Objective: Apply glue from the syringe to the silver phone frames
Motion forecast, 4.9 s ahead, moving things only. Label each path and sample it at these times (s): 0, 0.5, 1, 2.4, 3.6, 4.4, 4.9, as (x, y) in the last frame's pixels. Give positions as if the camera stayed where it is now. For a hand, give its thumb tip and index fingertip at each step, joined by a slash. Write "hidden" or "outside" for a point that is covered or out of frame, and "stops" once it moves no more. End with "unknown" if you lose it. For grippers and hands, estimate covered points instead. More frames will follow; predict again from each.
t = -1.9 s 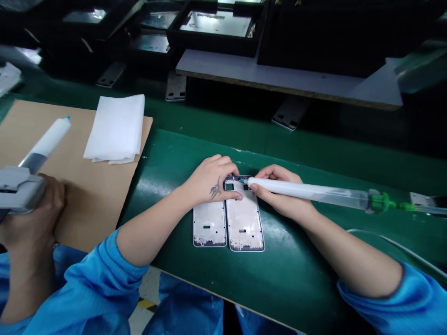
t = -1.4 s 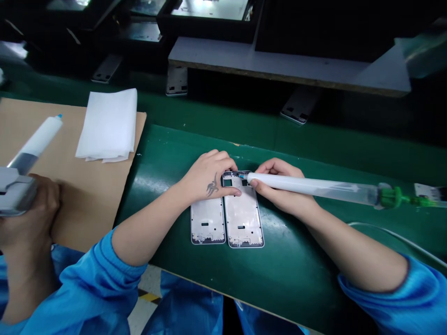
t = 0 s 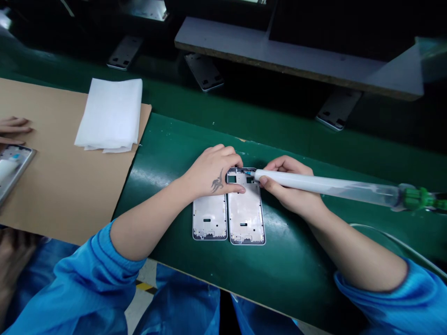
white glue syringe with green cap: (332, 188) (332, 187) (318, 186) (320, 151) outside (331, 187) (335, 188)
silver phone frame: (246, 207) (246, 207) (246, 207) (305, 143) outside stops
silver phone frame: (338, 108) (338, 108) (338, 108) (338, 108) (352, 208) (251, 209) (251, 209)
left hand: (248, 195)/(239, 171) (248, 194)/(240, 171) (246, 195)/(239, 171) (241, 175)/(232, 148) (203, 163)/(212, 127) (243, 193)/(241, 151) (251, 196)/(237, 170)
right hand: (256, 178)/(268, 176) (257, 177)/(267, 174) (252, 177)/(261, 172) (292, 132)/(311, 105) (392, 218)/outside (300, 161)/(300, 144) (269, 177)/(263, 171)

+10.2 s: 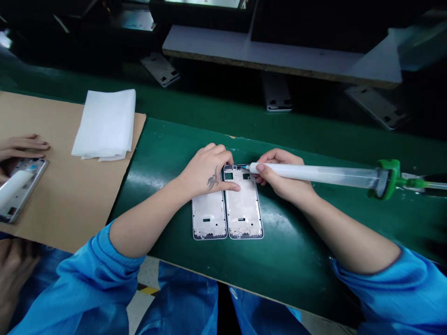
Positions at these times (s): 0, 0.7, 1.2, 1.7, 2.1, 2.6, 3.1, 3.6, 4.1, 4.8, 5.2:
white glue syringe with green cap: (321, 174) (271, 126) (316, 131) (347, 115) (371, 103) (397, 118) (355, 167) (295, 214) (325, 197) (342, 216) (316, 217)
silver phone frame: (210, 208) (210, 208) (210, 208) (210, 208) (210, 208) (210, 208) (210, 208) (217, 197) (190, 190) stops
silver phone frame: (243, 203) (260, 117) (369, 112) stops
silver phone frame: (277, 92) (277, 92) (277, 92) (277, 92) (277, 92) (309, 132) (248, 184) (254, 192) (239, 184) (230, 185) (227, 188)
silver phone frame: (377, 106) (377, 106) (377, 106) (377, 106) (370, 89) (395, 92) (347, 142) (284, 174) (292, 165) (275, 191) (261, 201)
left hand: (244, 193)/(230, 168) (223, 151)/(204, 132) (219, 156)/(204, 138) (250, 138)/(247, 121) (292, 102)/(290, 100) (337, 148)/(356, 145) (225, 212)/(254, 196) (211, 206)/(212, 193) (248, 205)/(242, 189) (242, 216)/(244, 157) (251, 207)/(246, 162)
right hand: (252, 164)/(260, 167) (254, 111)/(266, 84) (298, 111)/(303, 95) unknown

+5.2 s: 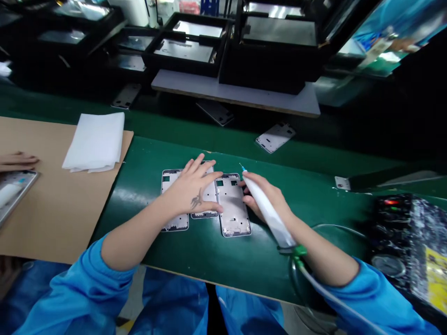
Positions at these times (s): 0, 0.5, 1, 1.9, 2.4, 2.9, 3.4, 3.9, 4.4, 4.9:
white glue syringe with green cap: (271, 214) (292, 190) (285, 197) (286, 198) (288, 198) (290, 198) (289, 198) (292, 196) stops
silver phone frame: (233, 205) (232, 215) stops
left hand: (224, 210)/(221, 174) (226, 209)/(221, 186) stops
right hand: (244, 195)/(242, 176) (238, 188)/(244, 186) (234, 190)/(239, 186) (233, 191)/(239, 186) (234, 193)/(240, 188) (235, 193)/(242, 188) (235, 194)/(240, 188) (236, 192)/(243, 187) stops

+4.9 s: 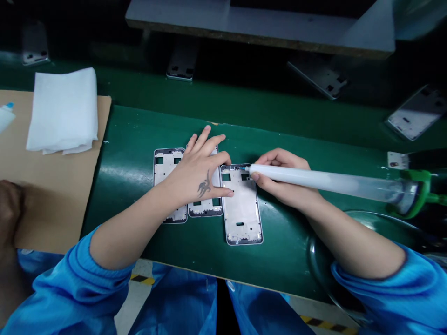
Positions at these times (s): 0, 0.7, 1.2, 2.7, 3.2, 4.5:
white glue syringe with green cap: (335, 183) (326, 183) (336, 183) (375, 118) (337, 207) (327, 184)
silver phone frame: (418, 112) (418, 112) (418, 112) (391, 85) (282, 181) (245, 202)
right hand: (247, 175)/(259, 169) (246, 174)/(256, 168) (249, 176)/(260, 170) (357, 105)/(418, 86) (298, 179)/(303, 162) (248, 172)/(257, 167)

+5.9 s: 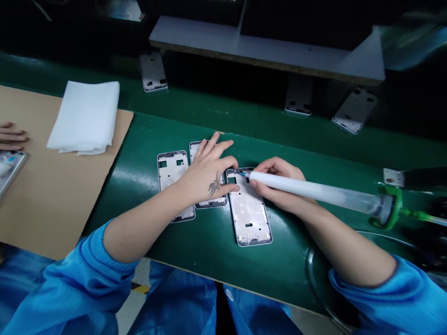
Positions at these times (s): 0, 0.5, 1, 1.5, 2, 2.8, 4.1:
white glue syringe with green cap: (321, 193) (323, 192) (329, 190) (331, 188) (334, 189) (320, 186) (330, 132)
left hand: (240, 190)/(234, 172) (240, 189)/(234, 172) (240, 190)/(235, 172) (240, 190)/(234, 171) (242, 190)/(236, 172) (239, 190)/(234, 172) (229, 181)/(220, 157)
right hand: (248, 181)/(257, 176) (249, 183)/(258, 177) (252, 181)/(260, 176) (253, 179)/(262, 175) (253, 179)/(263, 176) (249, 177)/(258, 173) (354, 101)/(362, 93)

